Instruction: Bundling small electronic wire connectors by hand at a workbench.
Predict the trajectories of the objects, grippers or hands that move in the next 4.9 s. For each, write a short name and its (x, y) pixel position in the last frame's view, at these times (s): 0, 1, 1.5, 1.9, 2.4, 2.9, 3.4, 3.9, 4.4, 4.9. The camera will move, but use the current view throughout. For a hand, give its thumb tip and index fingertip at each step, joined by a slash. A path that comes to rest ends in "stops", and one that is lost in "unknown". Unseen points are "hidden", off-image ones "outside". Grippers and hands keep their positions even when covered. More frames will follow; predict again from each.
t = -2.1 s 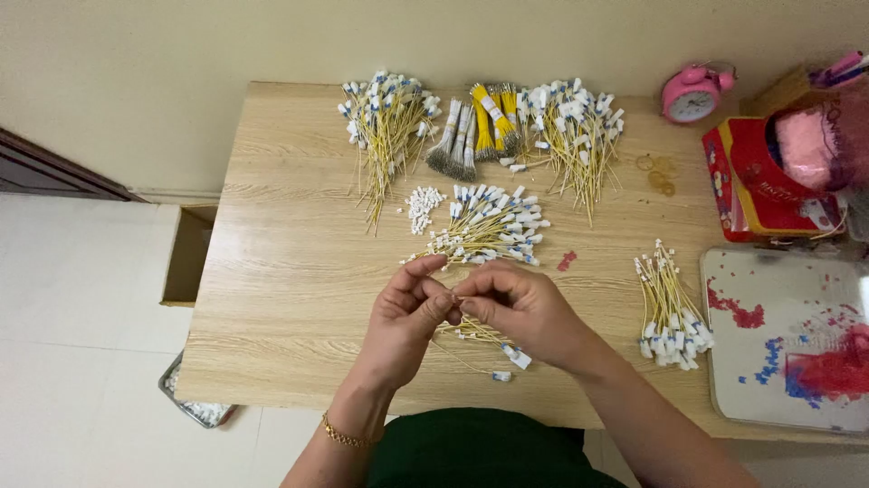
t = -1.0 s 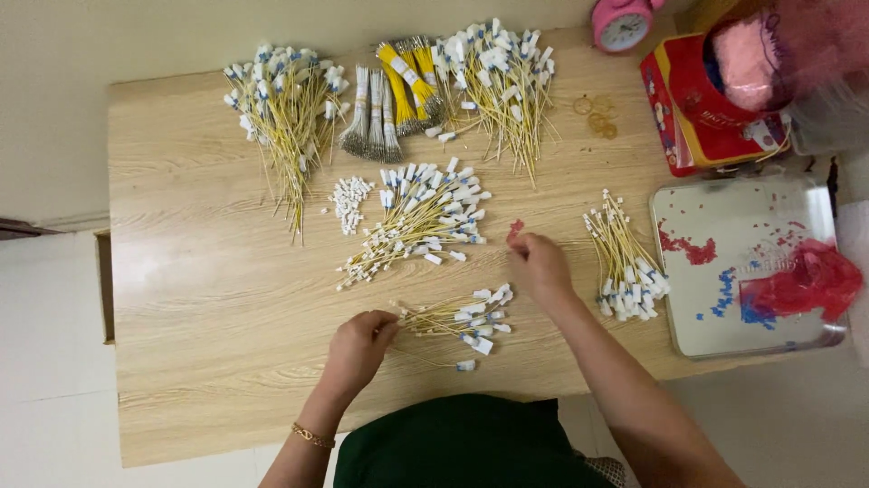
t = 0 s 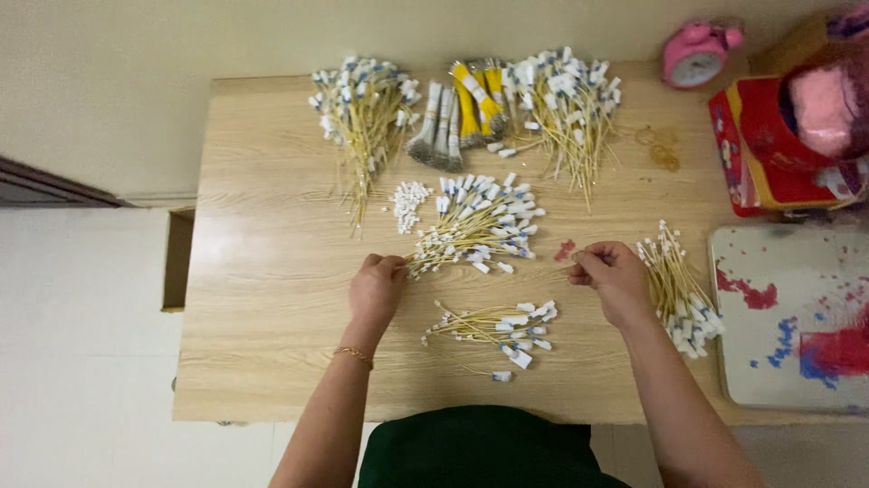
yellow wire with white connectors: (437, 259) (428, 277) (421, 286) (429, 290) (435, 296) (443, 300) (437, 302) (456, 296) (453, 312) hidden
left hand: (404, 273)/(402, 267) (397, 276)/(386, 246) (396, 283)/(411, 265) (406, 288)/(406, 261) (417, 293)/(412, 263) (418, 294)/(412, 263) (426, 303)/(417, 272) (425, 296)/(420, 264) (443, 322)/(439, 304) (437, 244)/(434, 238)
right hand: (579, 258)/(589, 252) (408, 289)/(400, 282) (414, 295)/(404, 292) (420, 298)/(414, 299) (431, 306)/(426, 305) (431, 315)/(426, 306) (433, 315)/(425, 317) (447, 309)/(442, 297) (460, 320)/(455, 317) (579, 271)/(582, 264)

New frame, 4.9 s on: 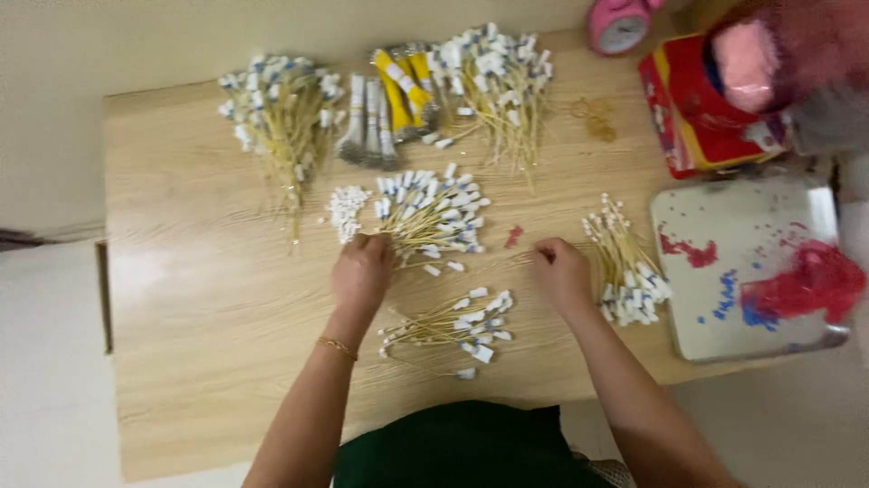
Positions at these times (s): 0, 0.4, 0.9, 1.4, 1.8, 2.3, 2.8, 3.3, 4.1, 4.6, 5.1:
yellow wire with white connectors: hidden (418, 249) (391, 263) (349, 305) (335, 330) (352, 326) (355, 324) (368, 314) (383, 340) (371, 338) (363, 344)
left hand: (389, 251)/(385, 245) (394, 256)/(390, 250) (358, 262)/(347, 252) (331, 306)/(321, 277) (332, 328)/(317, 290) (337, 326)/(325, 290) (343, 326)/(333, 292) (348, 317)/(340, 285) (353, 331)/(344, 296) (344, 327)/(344, 304) (342, 338)/(334, 309)
right hand: (534, 260)/(536, 252) (519, 255)/(526, 248) (520, 254)/(528, 249) (348, 320)/(342, 312) (315, 341)/(319, 338) (338, 334)/(331, 333) (347, 331)/(336, 328) (359, 328)/(351, 320) (358, 338)/(354, 337) (357, 341)/(349, 340) (352, 350)/(343, 347)

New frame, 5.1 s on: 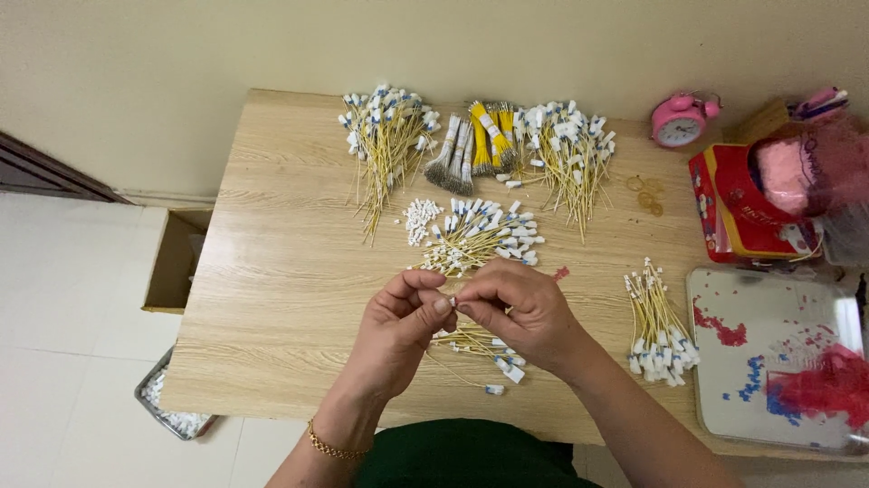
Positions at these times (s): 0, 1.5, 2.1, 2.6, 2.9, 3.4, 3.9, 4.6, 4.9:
yellow wire with white connectors: hidden hidden (494, 273) (456, 279) (455, 307) (463, 295) (445, 295) (459, 309) (462, 314)
left hand: (445, 301)/(440, 279) (417, 299)/(415, 298) (484, 270)/(487, 263) (410, 266)/(413, 256) (401, 294)/(407, 285) (415, 298)/(417, 287) (428, 298)/(421, 280) (441, 312)/(439, 289) (449, 315)/(445, 292)
right hand: (463, 303)/(458, 298) (527, 313)/(525, 305) (554, 307)/(559, 303) (556, 302)/(561, 302) (552, 295)/(551, 294) (554, 295)/(557, 289) (452, 304)/(447, 295) (452, 309)/(450, 304) (458, 310)/(453, 307)

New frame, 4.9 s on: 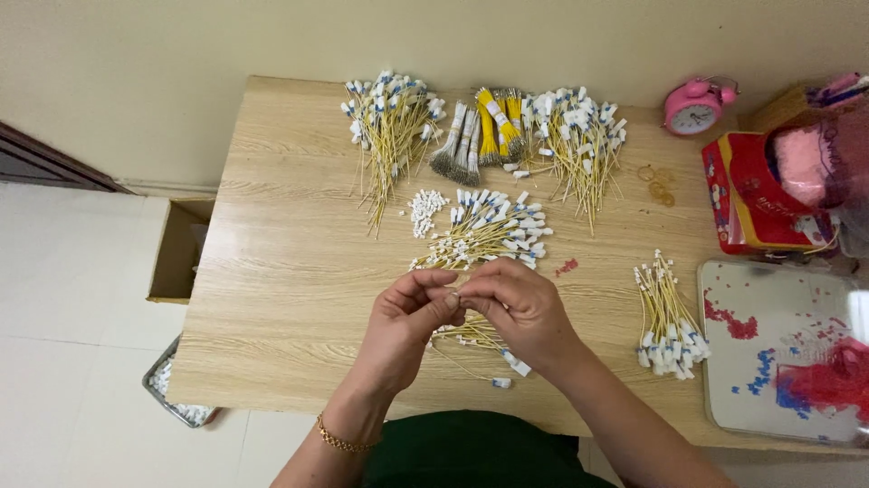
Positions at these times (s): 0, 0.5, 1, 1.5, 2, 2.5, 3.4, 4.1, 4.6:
yellow wire with white connectors: (468, 300) (471, 305) (462, 317) hidden hidden hidden hidden hidden hidden
yellow wire with white connectors: hidden hidden hidden hidden (466, 255) (475, 238) (475, 267) (488, 283) (488, 292)
small bunch of yellow connector wires: (483, 338) (483, 338) (492, 342) (484, 354) stops
left hand: (456, 300)/(451, 277) (454, 305)/(450, 276) (420, 320)/(419, 311) (447, 248)/(444, 244) (438, 252)/(440, 249) (451, 231)/(453, 223) (449, 267)/(441, 256) (467, 282)/(458, 260) (467, 290)/(458, 258)
right hand: (465, 295)/(460, 293) (466, 311)/(465, 303) (454, 329)/(448, 324) (498, 327)/(490, 314) (562, 290)/(566, 287) (571, 283)/(576, 283) (473, 275)/(469, 263) (481, 286)/(480, 278) (481, 298)/(478, 288)

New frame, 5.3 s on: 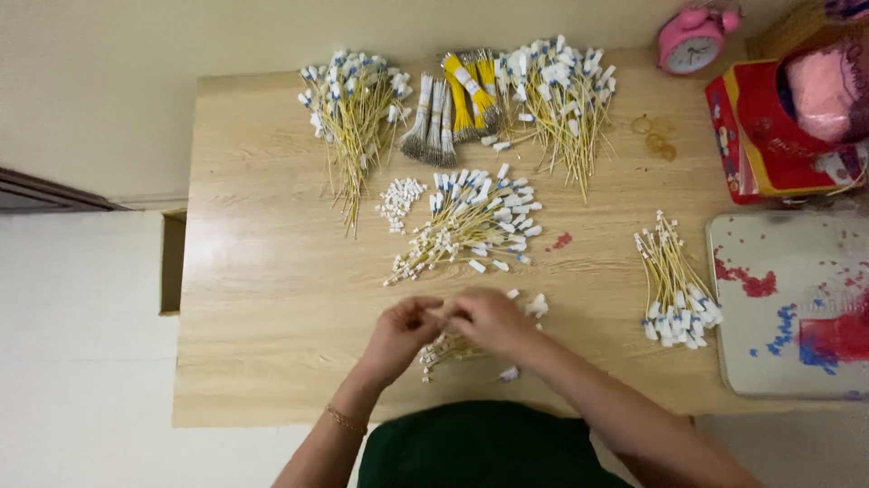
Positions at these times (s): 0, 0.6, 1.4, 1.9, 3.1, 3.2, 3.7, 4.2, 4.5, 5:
yellow wire with white connectors: hidden (477, 243) (468, 256) (445, 272) (421, 300) (420, 302) (428, 307) (444, 314) (450, 318) (454, 313)
left hand: (441, 325)/(439, 303) (453, 245)/(445, 240) (414, 257)/(414, 244) (409, 270)/(408, 260) (408, 288)/(402, 266) (408, 289)/(402, 266) (408, 292)/(402, 264) (423, 315)/(426, 297) (415, 315)/(410, 317) (437, 255)/(431, 243)
right hand: (454, 327)/(451, 320) (536, 282)/(535, 274) (562, 263)/(566, 259) (478, 258)/(479, 252) (419, 302)/(420, 292) (417, 303)/(416, 296) (432, 303)/(426, 295) (434, 315)/(434, 318) (537, 272)/(539, 266) (551, 252)/(553, 252)

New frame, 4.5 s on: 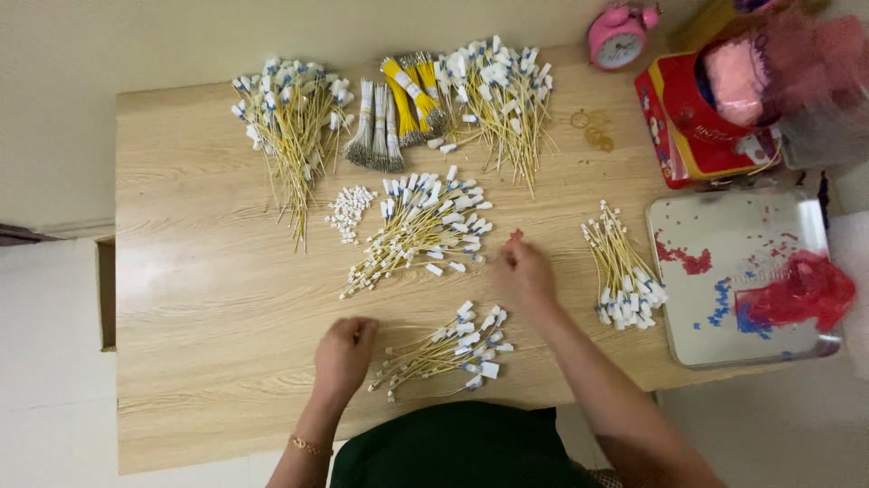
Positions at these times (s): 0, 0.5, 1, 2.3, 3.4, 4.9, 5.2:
yellow wire with white connectors: hidden hidden (415, 246) (349, 290) (353, 305) (364, 304) (372, 303)
left hand: (379, 325)/(374, 327) (396, 261)/(388, 249) (394, 249)/(390, 245) (325, 285)/(317, 267) (323, 296)/(314, 270) (343, 304)/(340, 277) (345, 302)/(346, 272)
right hand: (499, 267)/(500, 261) (511, 245)/(513, 244) (515, 250)/(517, 243) (336, 300)/(328, 299) (338, 319)/(334, 310) (353, 317)/(345, 317) (360, 319)/(348, 313)

